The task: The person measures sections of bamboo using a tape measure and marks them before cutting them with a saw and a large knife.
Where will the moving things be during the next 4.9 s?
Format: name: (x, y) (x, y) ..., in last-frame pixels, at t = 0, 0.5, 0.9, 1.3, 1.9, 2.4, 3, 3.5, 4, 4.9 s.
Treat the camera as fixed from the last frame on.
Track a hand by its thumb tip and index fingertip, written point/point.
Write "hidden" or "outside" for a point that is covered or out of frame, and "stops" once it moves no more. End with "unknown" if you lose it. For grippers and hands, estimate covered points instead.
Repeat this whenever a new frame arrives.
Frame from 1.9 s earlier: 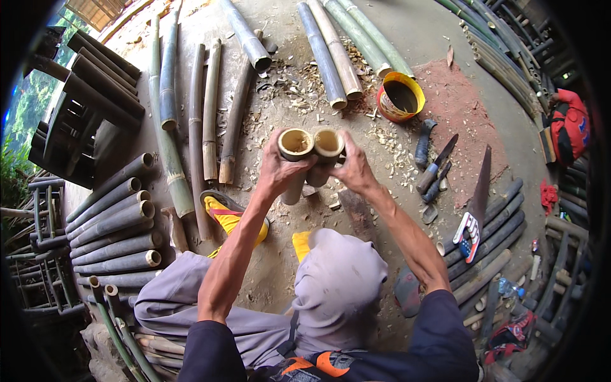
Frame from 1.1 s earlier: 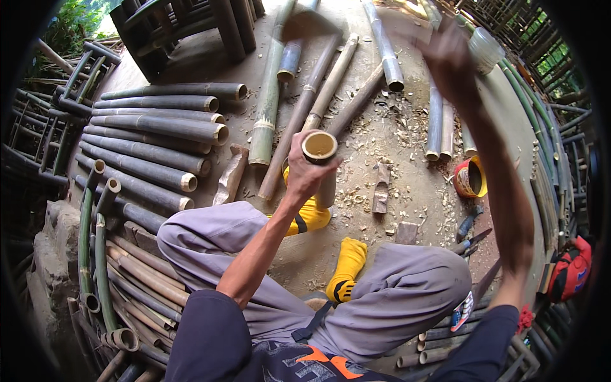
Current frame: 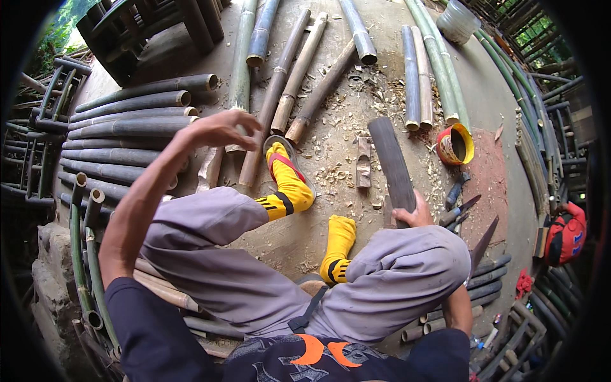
dark bamboo tube with side hole: (392, 167) hidden hidden hidden (412, 158) (401, 110) (356, 111) (356, 116) (353, 121) (354, 124)
pale wooden chopping block: (210, 168) (209, 176) (206, 189) (319, 165) (384, 162) (387, 150) stops
large knife with grey handle: (460, 210) (460, 210) (460, 210) (460, 210) (460, 210) (459, 208) (469, 217) (532, 179) (388, 151) (394, 141)
left hand: (255, 147)/(257, 126) (216, 202)/(197, 184) (212, 207)/(205, 199) (297, 191)/(298, 168) (375, 171)/(399, 150) (411, 108)/(404, 88) (358, 70)/(346, 56) (353, 78)/(339, 71) (344, 89)/(334, 79) (343, 102)/(341, 82)

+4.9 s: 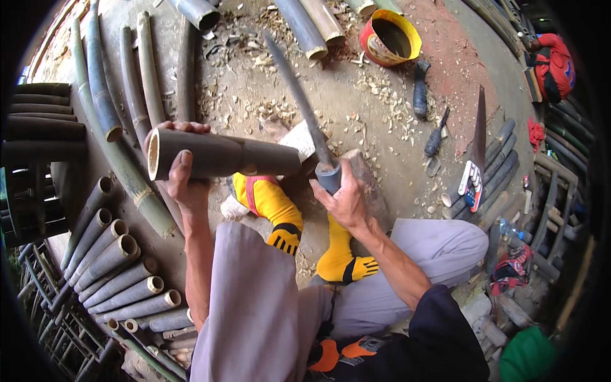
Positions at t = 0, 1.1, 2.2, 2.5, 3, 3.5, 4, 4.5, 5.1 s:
dark bamboo tube with side hole: (225, 157) (225, 173) (219, 171) (226, 175) (225, 169) (224, 177) (225, 181) (222, 179) (232, 183)
large knife with grey handle: (304, 107) (293, 132) (289, 104) (293, 133) (290, 133) (291, 131) (281, 128) (291, 106) (300, 143)
left hand: (186, 155)/(171, 119) (175, 175)/(162, 152) (157, 177)/(145, 149) (173, 190)/(158, 152) (160, 178)/(146, 144) (166, 190)/(147, 162) (184, 200)/(155, 159) (161, 182)/(139, 163) (186, 210)/(153, 171)
right hand: (314, 183)/(331, 165) (309, 183)/(321, 168) (308, 188)/(321, 169) (313, 181)/(324, 167) (313, 184)/(323, 167) (314, 183)/(324, 167) (308, 189)/(318, 172) (309, 186)/(323, 167) (309, 184)/(321, 166)

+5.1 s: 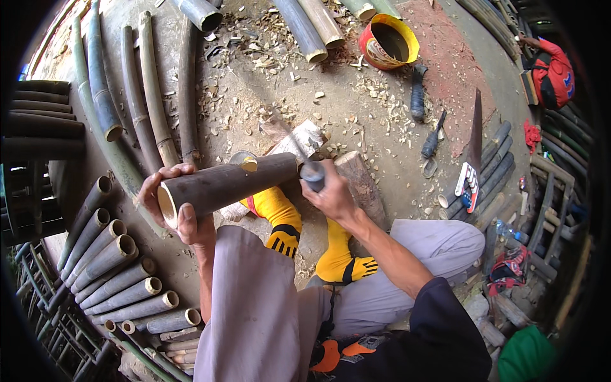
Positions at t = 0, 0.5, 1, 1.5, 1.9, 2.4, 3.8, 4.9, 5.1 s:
dark bamboo tube with side hole: (229, 184) (232, 190) (230, 191) (235, 192) (235, 195) (236, 199) (236, 204) (220, 173) (227, 169)
large knife with grey handle: (295, 145) (279, 139) (287, 130) (280, 133) (280, 136) (288, 139) (288, 136) (297, 100) (277, 127)
left hand: (183, 211)/(150, 173) (199, 221)/(172, 178) (200, 238)/(177, 199) (197, 241)/(187, 216) (199, 248)/(193, 222) (200, 263)/(201, 238) (207, 265)/(211, 254) (175, 167)/(149, 163) (191, 163)/(156, 155)
right hand: (304, 185)/(316, 168) (308, 188)/(317, 177) (304, 182)/(314, 171) (307, 184)/(317, 170) (308, 187)/(317, 174) (310, 189)/(319, 176) (316, 187)/(324, 172) (308, 201)/(324, 175) (301, 187)/(313, 174)

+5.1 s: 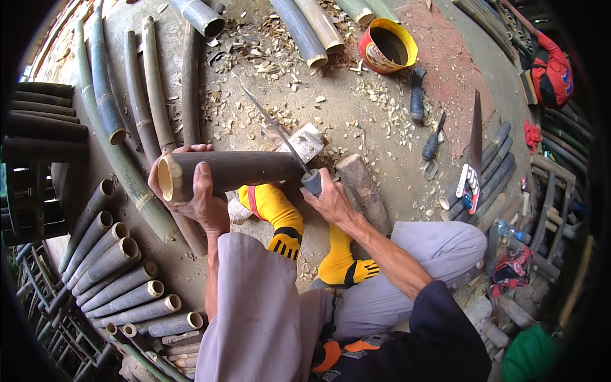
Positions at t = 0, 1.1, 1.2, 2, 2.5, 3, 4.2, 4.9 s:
dark bamboo tube with side hole: (232, 171) (223, 183) (224, 185) (225, 174) (229, 178) stops
large knife with grey handle: (281, 132) (292, 118) (313, 106) (289, 138) (294, 132) (292, 131) (319, 99) (278, 141)
left hand: (197, 165)/(163, 157) (194, 194)/(160, 158) (201, 197)/(166, 158) (197, 175)/(167, 153) (202, 194)/(174, 154) (199, 201)/(176, 155) (167, 199)/(160, 163) (183, 204)/(175, 158)

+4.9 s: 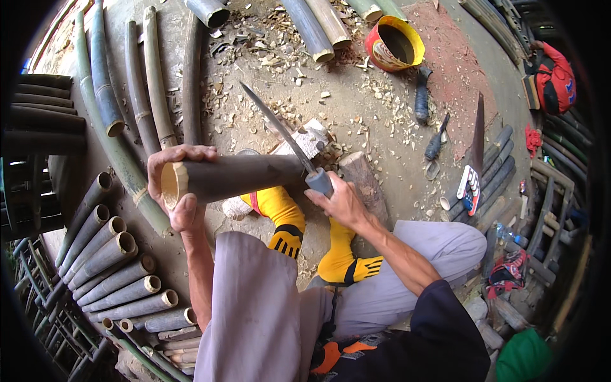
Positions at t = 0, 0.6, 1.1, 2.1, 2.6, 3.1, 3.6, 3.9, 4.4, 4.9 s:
dark bamboo tube with side hole: (235, 176) (234, 177) (226, 172) (234, 170) (247, 178) (242, 186) (236, 171) (230, 175) (242, 177) (251, 174)
large knife with grey handle: (286, 135) (322, 96) (302, 100) (331, 94) (306, 146) (282, 137) (334, 94) (297, 117) (300, 105) (322, 94)
left hand: (189, 199)/(180, 149) (193, 201)/(183, 142) (176, 164)/(151, 148) (195, 195)/(169, 148) (213, 224)/(197, 172) (204, 235)/(193, 176) (189, 186)/(167, 152) (183, 205)/(166, 166) (206, 216)/(183, 175) (214, 217)/(194, 172)
right hand: (311, 194)/(323, 182) (315, 192)/(326, 175) (315, 193)/(329, 169) (314, 186)/(329, 168) (313, 185)/(325, 172) (308, 187)/(319, 176) (314, 187)/(326, 169) (312, 186)/(323, 175) (312, 190)/(324, 175) (315, 185)/(326, 170)

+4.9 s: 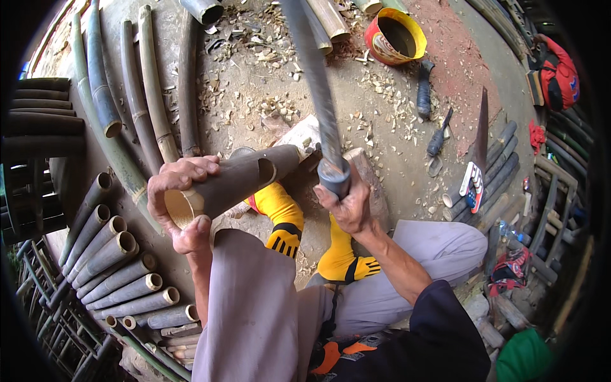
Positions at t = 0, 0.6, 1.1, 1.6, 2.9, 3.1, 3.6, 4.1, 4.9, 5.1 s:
dark bamboo tube with side hole: (234, 180) (248, 189) (251, 194) (204, 139) (231, 81) stops
brown bamboo tube with side hole: hidden hidden hidden hidden (445, 250) (448, 258) (452, 270) (449, 229) (273, 182) (264, 189)
large knife with grey handle: (320, 91) (291, 131) (301, 131) (299, 133) (299, 139) stops
left hand: (204, 221)/(184, 176) (210, 242)/(204, 203) (224, 251)/(218, 216) (135, 183)/(142, 165) (187, 189)/(183, 186) (188, 188)/(184, 185) (192, 185)/(188, 181) (191, 181)/(187, 177) (216, 172)/(224, 149) (206, 189)/(214, 155)
right hand: (310, 185)/(322, 168) (307, 186)/(319, 175) (312, 181)/(321, 178) (312, 190)/(321, 182) (448, 247)/(458, 251) (435, 253)/(449, 257) (439, 282)/(438, 278) (428, 265)/(453, 260) (339, 196)/(335, 166) (317, 200)/(310, 178)

